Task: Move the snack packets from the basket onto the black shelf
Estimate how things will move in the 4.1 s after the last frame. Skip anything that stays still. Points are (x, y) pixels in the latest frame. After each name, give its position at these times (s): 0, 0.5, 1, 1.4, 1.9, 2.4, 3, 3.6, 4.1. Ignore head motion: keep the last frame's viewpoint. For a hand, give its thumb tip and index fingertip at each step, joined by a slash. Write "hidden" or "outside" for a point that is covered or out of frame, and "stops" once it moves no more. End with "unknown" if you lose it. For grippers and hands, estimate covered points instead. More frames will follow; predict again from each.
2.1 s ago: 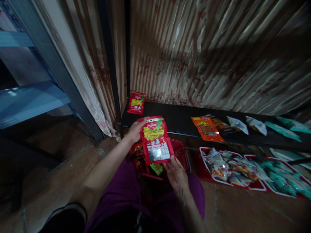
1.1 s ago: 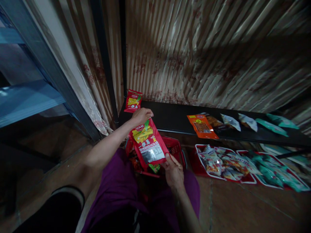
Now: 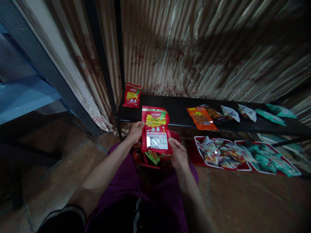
red snack packet with yellow sticks picture: (156, 130) (160, 128) (159, 124) (161, 123) (159, 129) (157, 125) (144, 111) (133, 100) (132, 102)
left hand: (146, 121)/(146, 126) (149, 131)/(149, 135) (147, 131)/(149, 137) (157, 144)/(160, 135) (160, 149)/(162, 142) (149, 138)/(150, 131) (135, 119)/(134, 116) (126, 107)/(126, 104) (126, 110)/(126, 106)
right hand: (169, 138)/(169, 138) (170, 134)/(170, 134) (165, 133)/(170, 125) (161, 131)/(159, 127) (161, 133)/(158, 132) (162, 126)/(157, 126) (147, 110)/(147, 112) (138, 103)/(139, 101) (138, 105)/(139, 103)

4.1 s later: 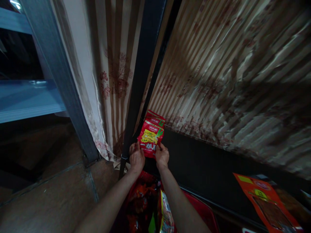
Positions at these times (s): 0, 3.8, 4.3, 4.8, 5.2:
left hand: (139, 149)/(140, 142) (147, 148)/(144, 139) (148, 148)/(145, 138) stops

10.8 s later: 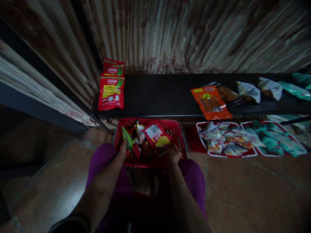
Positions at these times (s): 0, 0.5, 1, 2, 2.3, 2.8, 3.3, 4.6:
red snack packet with yellow sticks picture: (158, 137) (158, 138) (157, 140) (149, 165) (146, 153) (146, 147) (144, 147) (136, 138)
green snack packet: (127, 138) (132, 140) (138, 142) (129, 175) stops

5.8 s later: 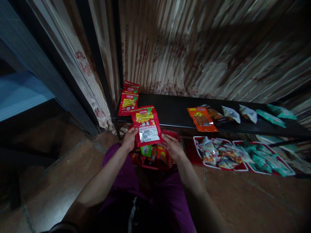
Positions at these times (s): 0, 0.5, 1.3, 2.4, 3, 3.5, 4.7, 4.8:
red snack packet with yellow sticks picture: (146, 126) (148, 125) (154, 122) (158, 122) (152, 132) (148, 131) (148, 127) (149, 127)
left hand: (140, 128)/(140, 128) (141, 127)/(141, 127) (147, 133)/(148, 131) (158, 146)/(162, 139) (140, 114)/(140, 117) (140, 118)/(141, 122) (140, 125)/(140, 126) (140, 125)/(140, 126)
right hand: (162, 136)/(162, 135) (161, 135)/(162, 134) (164, 135)/(164, 129) (161, 134)/(157, 134) (159, 141)/(155, 140) (163, 125)/(162, 123) (162, 136)/(161, 134) (161, 139)/(161, 137)

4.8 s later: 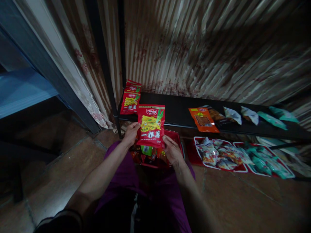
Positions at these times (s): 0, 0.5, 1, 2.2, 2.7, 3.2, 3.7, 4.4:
red snack packet with yellow sticks picture: (151, 126) (155, 122) (155, 123) (158, 122) (148, 128) (144, 124) (139, 110) (132, 102)
left hand: (142, 123)/(142, 124) (147, 132)/(147, 130) (148, 136)/(144, 136) (144, 135)/(144, 137) (136, 138)/(136, 141) (133, 136)/(133, 140) (127, 118)/(129, 119) (126, 112)/(123, 108)
right hand: (163, 137)/(163, 135) (165, 134)/(167, 134) (166, 132)/(165, 134) (166, 133)/(165, 134) (157, 123)/(158, 123) (152, 115)/(152, 116) (145, 107)/(147, 108) (137, 98)/(138, 99)

